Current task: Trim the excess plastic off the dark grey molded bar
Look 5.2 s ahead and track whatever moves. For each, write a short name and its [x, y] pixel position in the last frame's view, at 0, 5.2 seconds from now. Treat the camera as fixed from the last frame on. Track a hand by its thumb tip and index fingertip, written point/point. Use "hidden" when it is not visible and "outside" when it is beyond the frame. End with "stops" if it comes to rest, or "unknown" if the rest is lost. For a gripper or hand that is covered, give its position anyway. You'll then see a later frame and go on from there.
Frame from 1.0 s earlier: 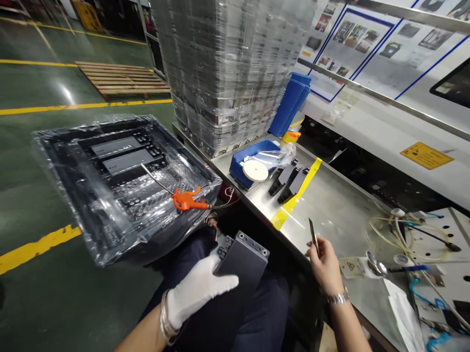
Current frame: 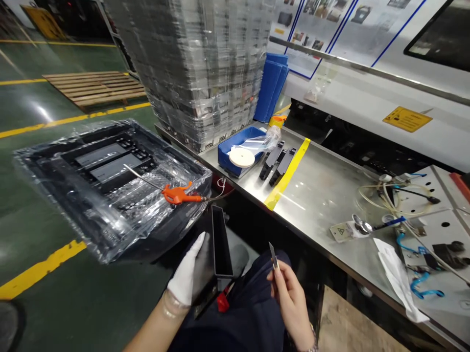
thin metal trimming knife: [274, 259] [244, 297]
right hand: [275, 269]/[270, 265] [258, 304]/[244, 292]

